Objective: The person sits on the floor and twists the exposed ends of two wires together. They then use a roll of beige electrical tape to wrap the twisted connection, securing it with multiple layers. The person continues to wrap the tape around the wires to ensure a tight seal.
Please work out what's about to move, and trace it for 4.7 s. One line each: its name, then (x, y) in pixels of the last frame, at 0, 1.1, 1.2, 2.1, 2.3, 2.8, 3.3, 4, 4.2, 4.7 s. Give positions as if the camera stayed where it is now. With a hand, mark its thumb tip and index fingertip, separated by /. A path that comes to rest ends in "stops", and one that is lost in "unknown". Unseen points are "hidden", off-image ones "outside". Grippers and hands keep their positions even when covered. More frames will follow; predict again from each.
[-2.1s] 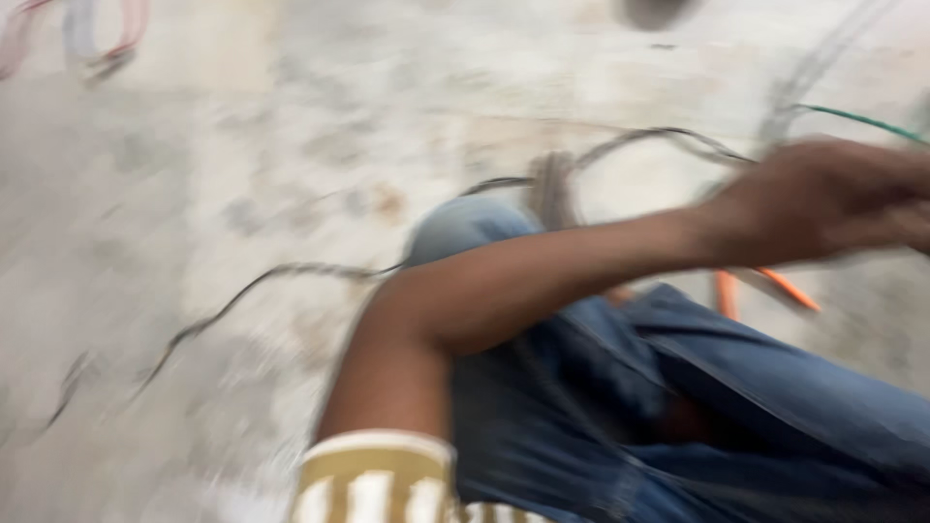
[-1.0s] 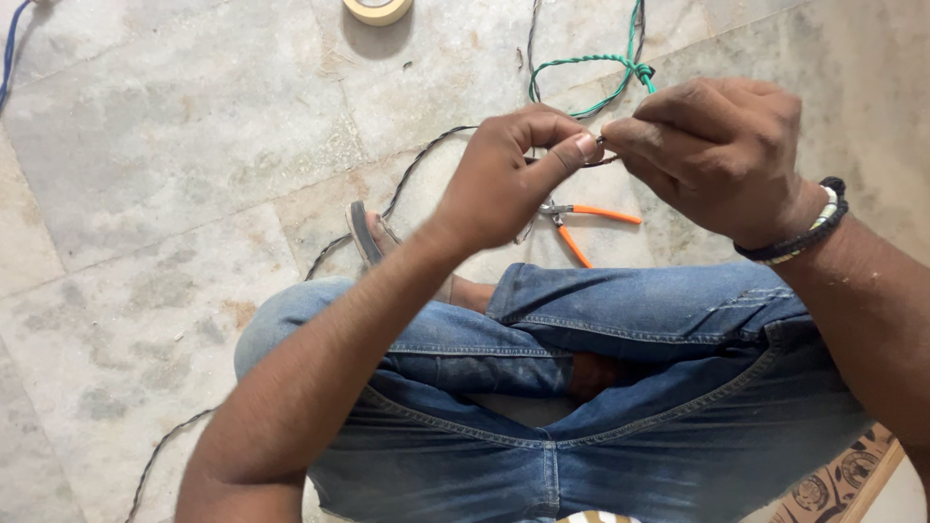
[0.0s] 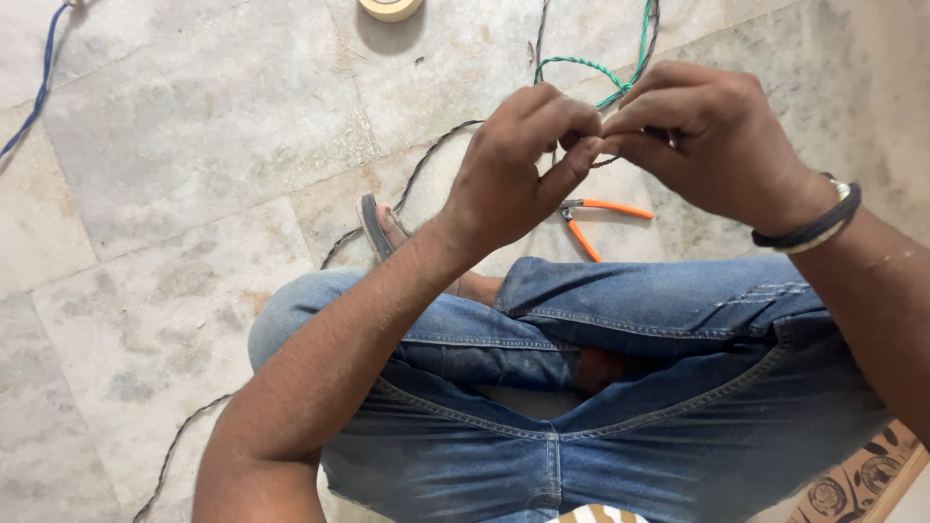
left hand: (599, 146)/(590, 136) (599, 168)/(584, 153) (596, 152)/(579, 146) (589, 149)/(587, 137) (590, 150)/(584, 140) (578, 143)/(592, 141) (582, 164)/(584, 162) (584, 161)/(568, 159) (577, 153)/(577, 148) (569, 150)/(576, 156)
right hand: (603, 147)/(612, 130) (602, 166)/(609, 149) (596, 169)/(604, 151) (598, 159)/(607, 140) (595, 162)/(607, 147) (592, 155)/(593, 128) (596, 154)/(607, 138) (598, 154)/(603, 148) (600, 158)/(597, 147) (596, 157)/(592, 148)

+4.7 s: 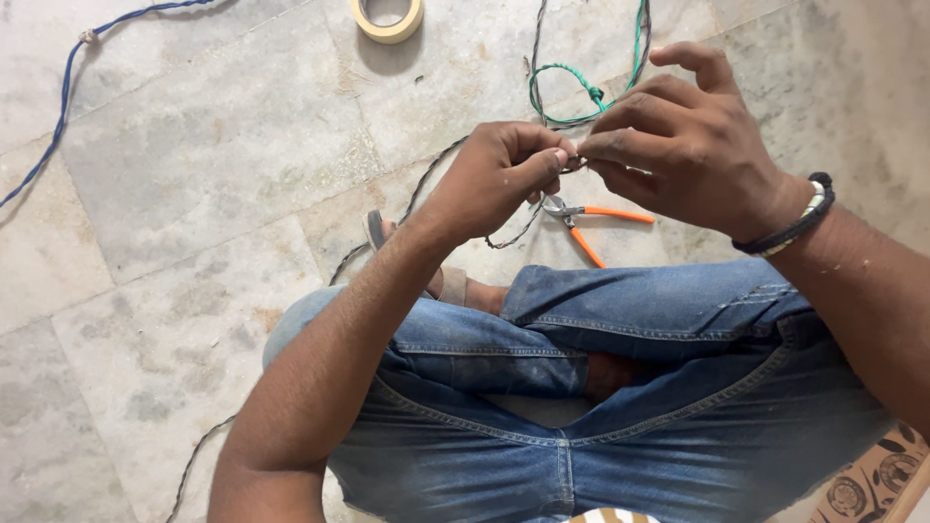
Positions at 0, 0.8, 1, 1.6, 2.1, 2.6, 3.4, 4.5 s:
left hand: (564, 155)/(571, 161) (575, 168)/(570, 171) (583, 167)/(571, 164) (558, 143)/(566, 149) (580, 151)/(580, 144) (585, 147)/(586, 152) (591, 162)/(573, 154) (584, 156)/(570, 145)
right hand: (589, 161)/(585, 153) (589, 163)/(599, 160) (599, 148)/(599, 162) (585, 153)/(590, 144) (591, 145)/(602, 134) (599, 147)/(600, 141) (603, 160)/(611, 144) (595, 156)/(603, 133)

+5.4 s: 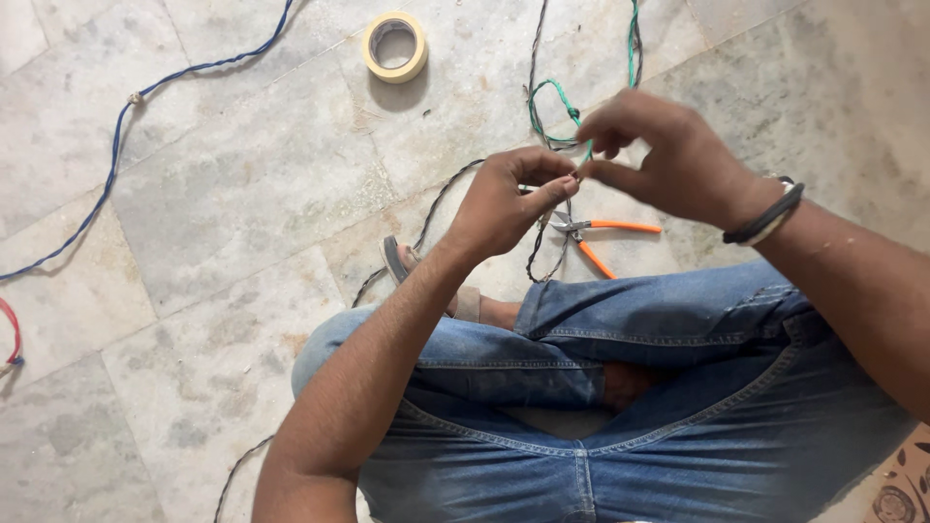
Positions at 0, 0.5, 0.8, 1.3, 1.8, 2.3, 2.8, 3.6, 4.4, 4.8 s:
green and black twisted wires: (581, 139) (568, 152) (576, 150) (572, 141) (570, 145) (568, 149) (579, 157) (567, 144) (539, 142) (495, 122)
roll of beige tape: (394, 46) (394, 46) (394, 46) (394, 46) (394, 46) (394, 46) (394, 46) (498, 134) (536, 154) (521, 168)
left hand: (572, 188)/(572, 177) (556, 179)/(564, 179) (559, 174)/(560, 175) (553, 160)/(549, 161) (557, 167)/(554, 166) (559, 168)/(548, 167) (518, 137)/(510, 130) (500, 158)/(514, 149) (540, 181)/(556, 189) (494, 142)/(515, 152)
right hand: (588, 165)/(589, 144) (577, 175)/(569, 179) (577, 175)/(575, 181) (570, 158)/(570, 168) (576, 164)/(569, 163) (564, 171)/(579, 182) (575, 179)/(575, 189) (570, 164)/(561, 167) (567, 197)/(558, 146) (573, 193)/(556, 156)

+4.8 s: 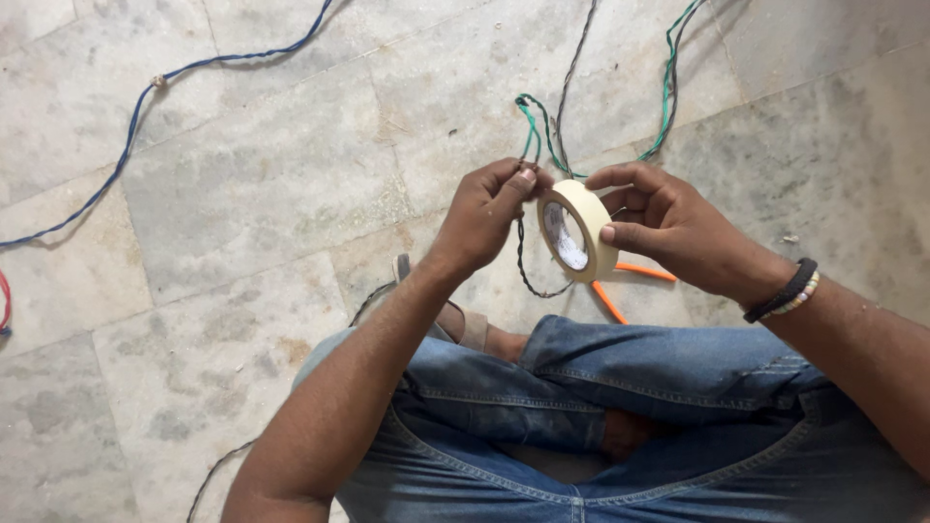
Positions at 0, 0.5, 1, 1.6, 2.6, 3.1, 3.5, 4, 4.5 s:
green and black twisted wires: (530, 148) (542, 147) (544, 146) (527, 146) (498, 133) (538, 140) (564, 170) (585, 173) (587, 181)
roll of beige tape: (575, 231) (558, 255) (562, 254) (544, 256) (537, 239) (597, 227) (617, 195) (618, 212) (613, 224)
left hand: (527, 171)/(546, 182) (536, 172)/(557, 195) (535, 167)/(555, 195) (520, 166)/(539, 196) (492, 148)/(517, 172) (531, 164)/(553, 169) (565, 209)/(563, 186) (568, 202)/(573, 202) (582, 217)/(578, 207)
right hand: (606, 236)/(591, 192) (602, 280)/(577, 250) (608, 304)/(600, 285) (583, 289)/(564, 268) (599, 265)/(586, 217) (616, 244)/(604, 242) (621, 207)/(618, 205) (611, 213)/(598, 188) (596, 213)/(581, 199)

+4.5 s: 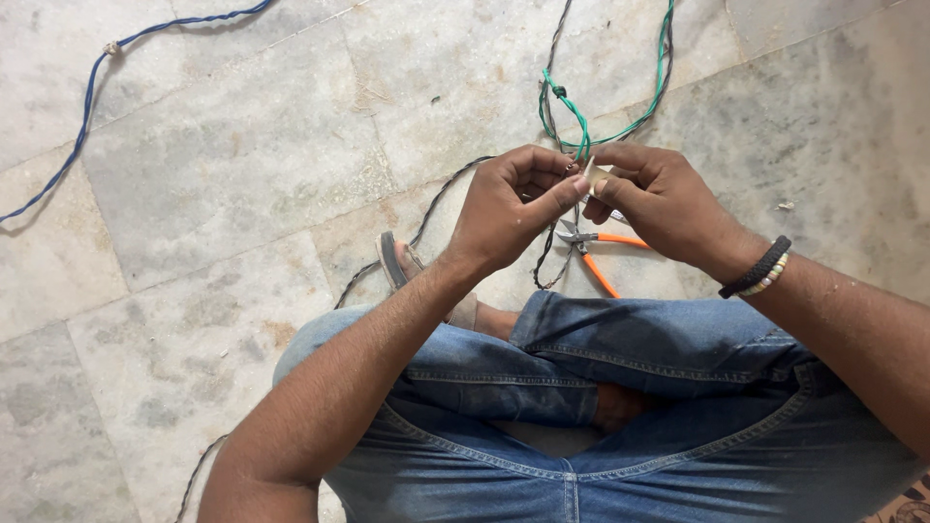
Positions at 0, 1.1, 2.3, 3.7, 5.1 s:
green and black twisted wires: (583, 145) (574, 147) (588, 143) (545, 114) (584, 139)
roll of beige tape: (610, 192) (593, 199) (599, 203) (630, 186) (673, 243)
left hand: (577, 185)/(574, 174) (558, 175)/(565, 183) (581, 187)/(570, 167) (532, 144)/(534, 144) (571, 182)/(567, 176)
right hand: (593, 180)/(577, 165) (576, 180)/(562, 184) (583, 173)/(576, 174) (632, 162)/(609, 167) (583, 164)/(596, 145)

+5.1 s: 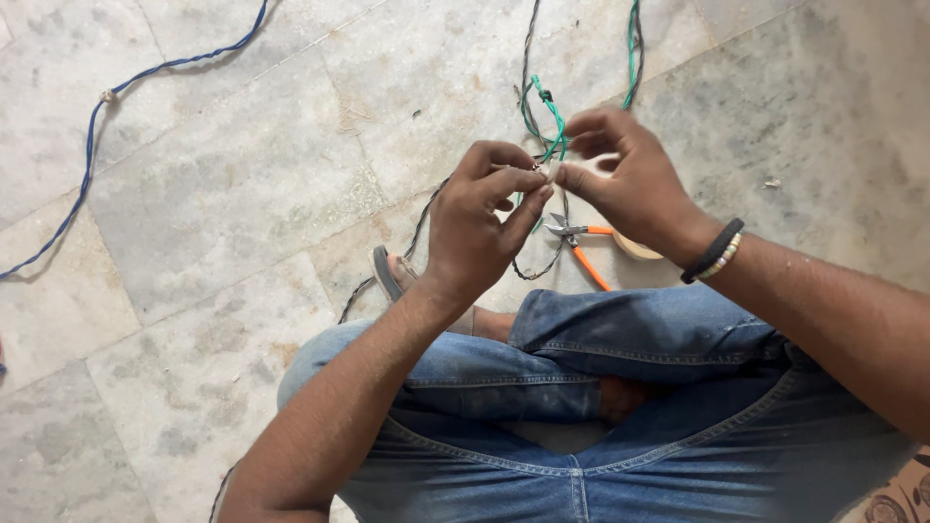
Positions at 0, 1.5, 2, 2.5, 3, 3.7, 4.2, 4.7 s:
green and black twisted wires: (555, 145) (551, 153) (534, 155) (527, 158) (524, 160) stops
strip of beige tape: (552, 171) (561, 183) (565, 185) (561, 174) (595, 164) (583, 173) stops
left hand: (546, 189)/(543, 183) (537, 180)/(550, 182) (531, 181)/(544, 178) (530, 178)/(542, 181) (523, 178)/(536, 177) (552, 183)/(550, 188) stops
right hand: (560, 169)/(572, 148) (584, 171)/(559, 176) (570, 172)/(569, 153) (567, 197)/(566, 181) (642, 107)/(604, 125) (573, 181)/(567, 184) (574, 184)/(567, 187) (610, 162)/(614, 133)

